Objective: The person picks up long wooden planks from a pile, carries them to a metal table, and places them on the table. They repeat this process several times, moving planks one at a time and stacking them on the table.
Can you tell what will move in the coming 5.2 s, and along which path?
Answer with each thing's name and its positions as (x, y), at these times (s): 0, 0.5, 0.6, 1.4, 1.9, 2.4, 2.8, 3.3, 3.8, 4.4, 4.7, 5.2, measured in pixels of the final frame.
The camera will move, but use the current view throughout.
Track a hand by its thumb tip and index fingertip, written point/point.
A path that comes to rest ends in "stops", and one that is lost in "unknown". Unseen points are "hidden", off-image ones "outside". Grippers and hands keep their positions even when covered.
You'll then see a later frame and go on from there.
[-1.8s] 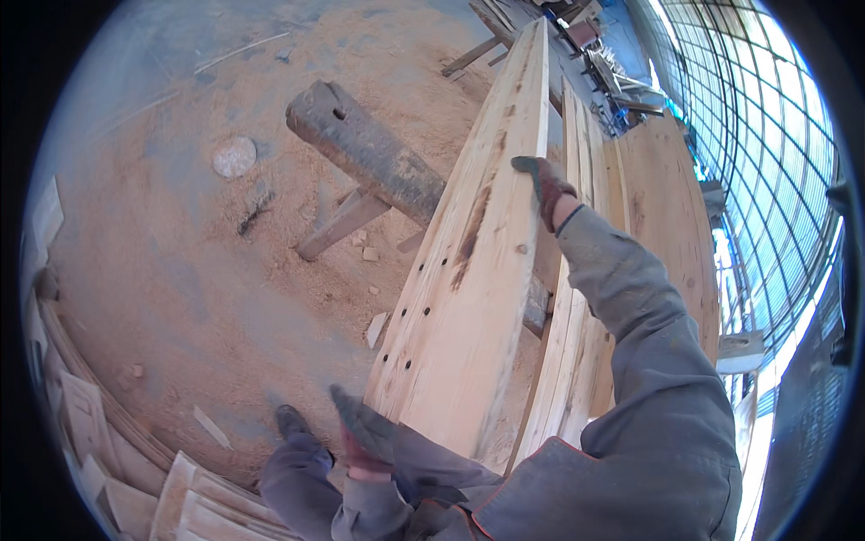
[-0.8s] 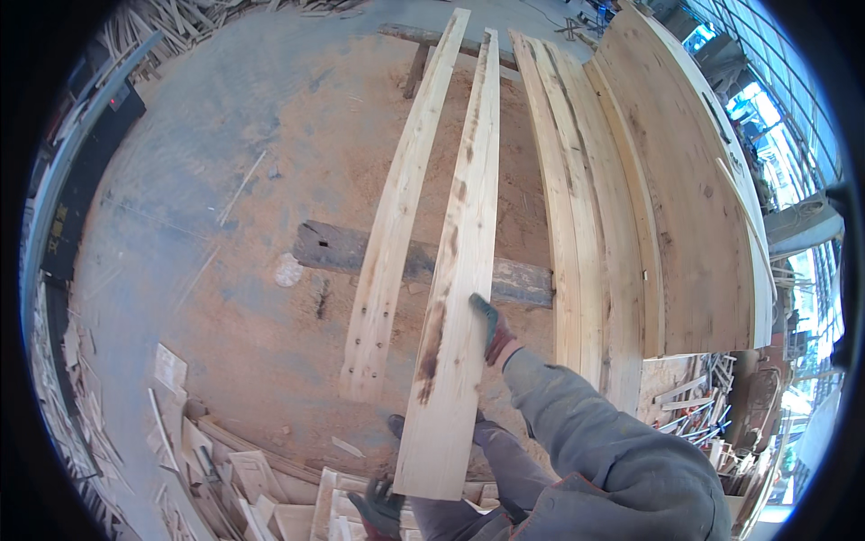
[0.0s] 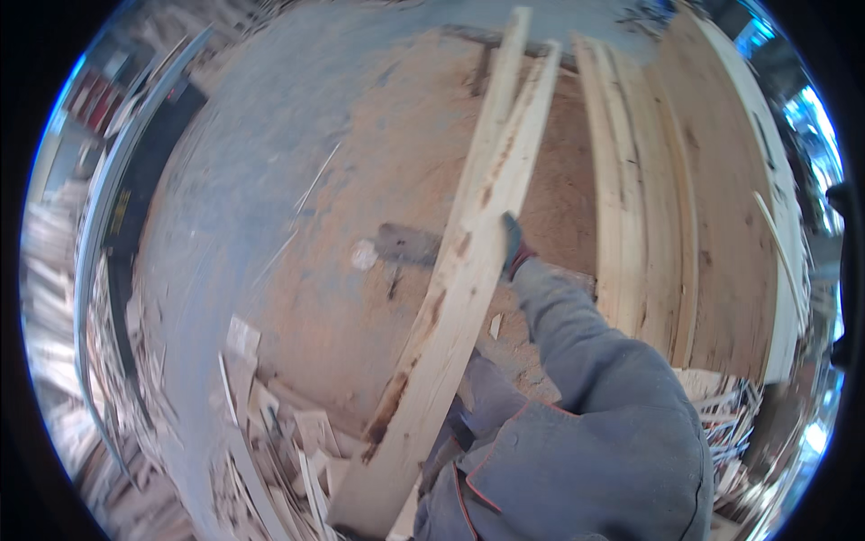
long wooden plank with dark streaks: (476, 250) (423, 320) (416, 329) (237, 201) (174, 191) (137, 148) (147, 166) (123, 191) (98, 219) (87, 238) (82, 245) (92, 223)
left hand: (333, 491)/(344, 484) outside/(306, 536) outside (174, 392)/(185, 383) (135, 328)/(141, 311) (116, 196)/(124, 192) (131, 202)/(139, 203) (106, 206)/(113, 207) (85, 233)/(92, 236) (79, 258)/(84, 259) (77, 273)/(82, 279) (77, 289)/(83, 291)
right hand: (505, 212)/(483, 215) (491, 228)/(473, 228) (475, 252)/(460, 248) (193, 152)/(213, 138) (218, 95)/(234, 88) (169, 91)/(166, 97) (202, 36)/(213, 39) (172, 71)/(180, 72) (134, 117)/(143, 118) (110, 153)/(114, 155) (97, 171)/(102, 174) (96, 185)/(101, 186)

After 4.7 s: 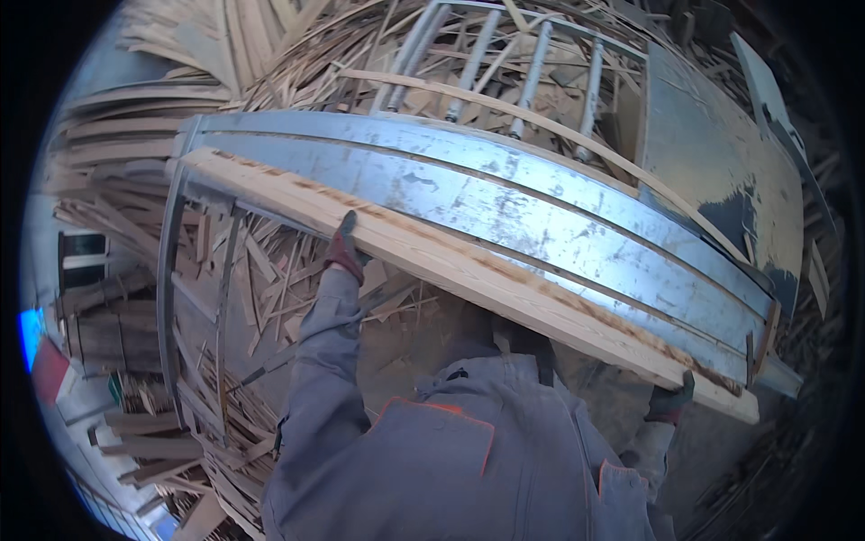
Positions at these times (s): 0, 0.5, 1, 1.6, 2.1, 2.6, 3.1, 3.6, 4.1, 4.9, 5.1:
long wooden plank with dark streaks: (453, 268) (538, 273) (546, 246) (514, 249) (410, 270) (331, 329) (320, 343) (343, 315) (404, 245) (539, 297) (543, 293)
left hand: (349, 213)/(351, 220) (317, 176)/(328, 188) (341, 167)/(339, 171) (344, 216)/(335, 199) (346, 237)/(349, 233) (357, 251)/(371, 246) (359, 256)/(372, 252) (360, 253)/(373, 246) (332, 230)/(341, 213) (329, 212)/(341, 233) (325, 211)/(339, 231)
right hand: (692, 372)/(679, 355) (664, 309)/(652, 316) (664, 275)/(650, 286) (677, 273)/(660, 294) (575, 265)/(597, 228) (571, 252)/(589, 231) (567, 246)/(582, 225) (575, 259)/(589, 237) (557, 293)/(575, 256) (648, 354)/(631, 364) (649, 354)/(630, 360)

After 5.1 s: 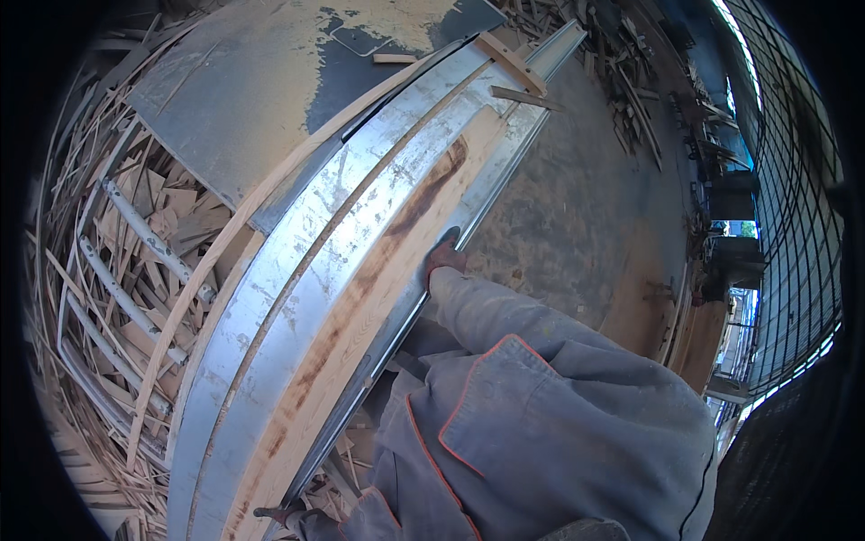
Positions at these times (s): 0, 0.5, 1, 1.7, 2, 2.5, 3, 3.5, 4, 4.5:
long wooden plank with dark streaks: (351, 318) (346, 343) (347, 324) (347, 324) (342, 319) (349, 304) (352, 311) (352, 317) (349, 335) (336, 341)
long thin wooden strip: (254, 200) (254, 200) (219, 245) (195, 397) (195, 397) (195, 397) (195, 397) (195, 397) hidden hidden
left hand: (253, 512)/(269, 495) (242, 491)/(244, 490) (171, 344)/(160, 342) (217, 411)/(188, 404) (300, 422)/(277, 404) (305, 423)/(287, 405) (313, 428)/(293, 409) (315, 437)/(293, 416) (320, 439)/(299, 419) (325, 440)/(305, 419)
right hand: (451, 235)/(450, 255) (455, 230)/(446, 250) (452, 231)/(450, 252) (450, 223)/(451, 244) (449, 220)/(453, 241) (449, 225)/(451, 246) (450, 222)/(450, 243) (447, 221)/(448, 240) stops

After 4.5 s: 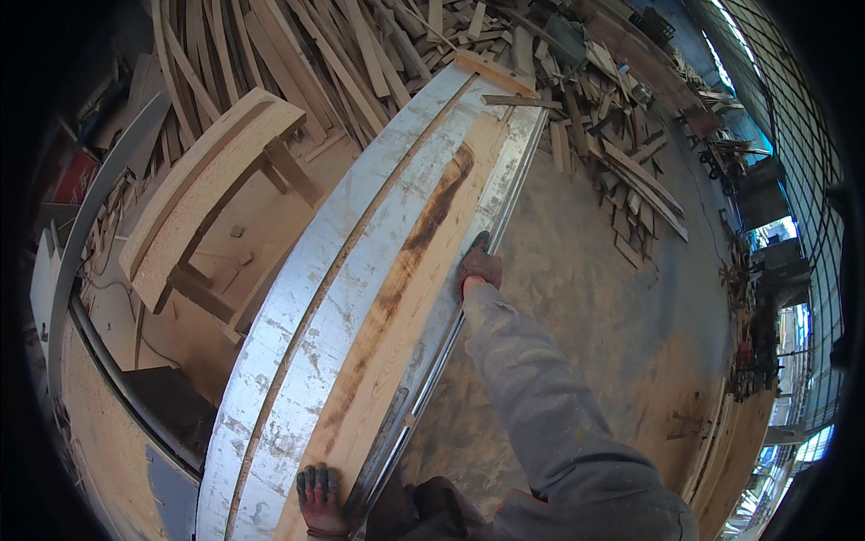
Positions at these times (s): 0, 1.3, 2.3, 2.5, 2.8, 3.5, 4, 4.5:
long wooden plank with dark streaks: (362, 379) (306, 527) (312, 515) (324, 490) (358, 399) (332, 479) (296, 488) (274, 470)
left hand: (360, 495)/(333, 471) (363, 483)/(346, 453) (358, 476)/(336, 450) (372, 482)/(340, 454) (357, 484)/(313, 494) (328, 479)/(359, 496) (292, 459)/(321, 476) (276, 433)/(299, 454)
right hand: (478, 241)/(483, 263) (476, 242)/(492, 232) (477, 262)/(479, 244) (470, 258)/(474, 238) (508, 167)/(531, 164) (460, 102)/(478, 102) (435, 88)/(457, 96) (432, 90)/(459, 95)

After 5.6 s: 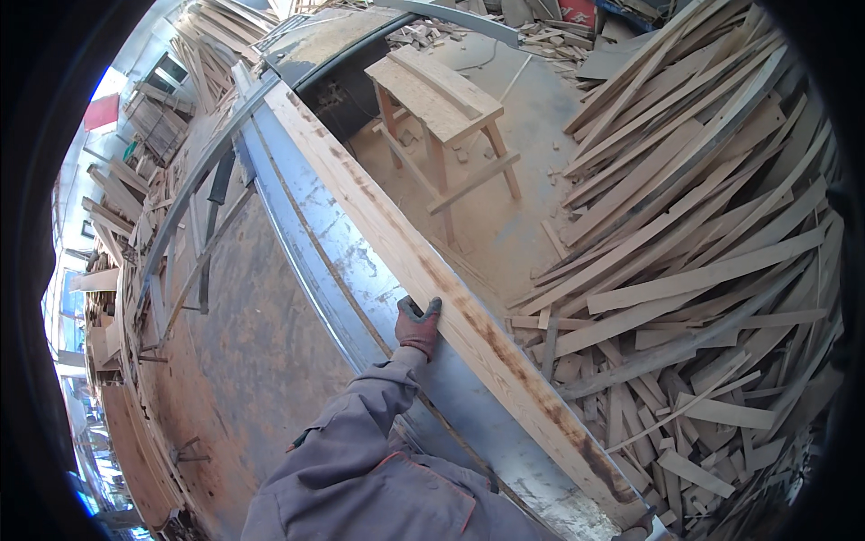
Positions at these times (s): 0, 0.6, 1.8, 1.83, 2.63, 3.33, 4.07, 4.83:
long wooden plank with dark streaks: (412, 257) (416, 266) (411, 257) (411, 257) (417, 255) (390, 271) (366, 242) (341, 275)
left hand: (439, 302)/(416, 301) (435, 298)/(412, 299) (464, 270)/(430, 245) (464, 270)/(429, 245) (463, 267)/(411, 251) (447, 295)/(412, 271) (351, 251)/(362, 252) (333, 261)/(329, 228)
right hand: (656, 501)/(641, 521) (654, 501)/(645, 521) (658, 497)/(644, 515) (658, 497)/(644, 515) (656, 496)/(646, 513) (600, 506)/(635, 506) (498, 481)/(532, 438) unknown

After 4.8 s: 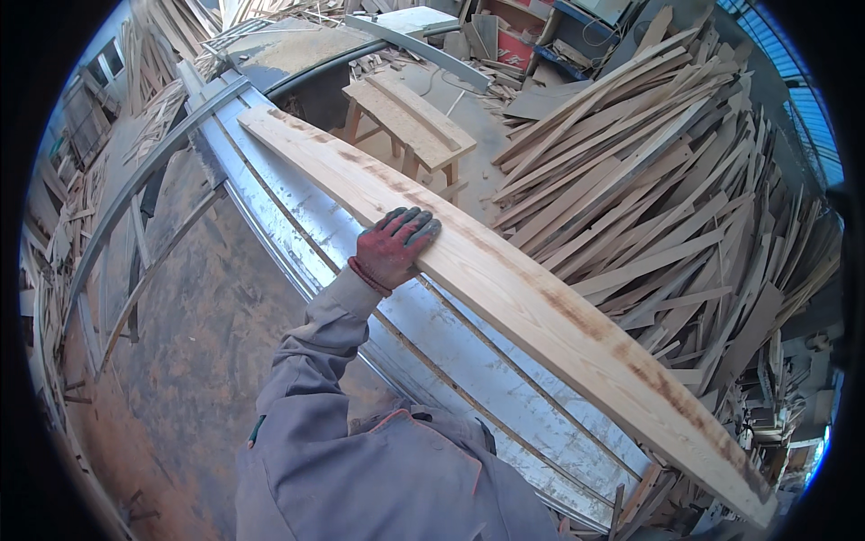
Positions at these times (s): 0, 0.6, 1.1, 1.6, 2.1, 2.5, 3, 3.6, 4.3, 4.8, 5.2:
long wooden plank with dark streaks: (466, 260) (552, 437) (554, 536) outside (212, 458) (318, 492) (303, 321) (359, 238) (370, 232) (391, 237) (394, 248)
left hand: (417, 255)/(436, 224) (524, 482)/(553, 458) outside/(532, 531) (234, 519)/(199, 481) (121, 473)/(98, 411) (136, 386)/(136, 328) (256, 306)/(284, 289) (379, 277)/(398, 286) (378, 241)/(381, 258) (409, 273)/(378, 258) (407, 272)/(375, 260)
right hand: (672, 508)/(717, 481) (666, 502)/(686, 463) (616, 535)/(649, 533) outside (381, 503)/(391, 484) (396, 509)/(426, 506) (494, 462)/(509, 463) (564, 418)/(570, 426) (541, 367)/(545, 372) (530, 371)/(555, 346) (520, 392)/(544, 353)

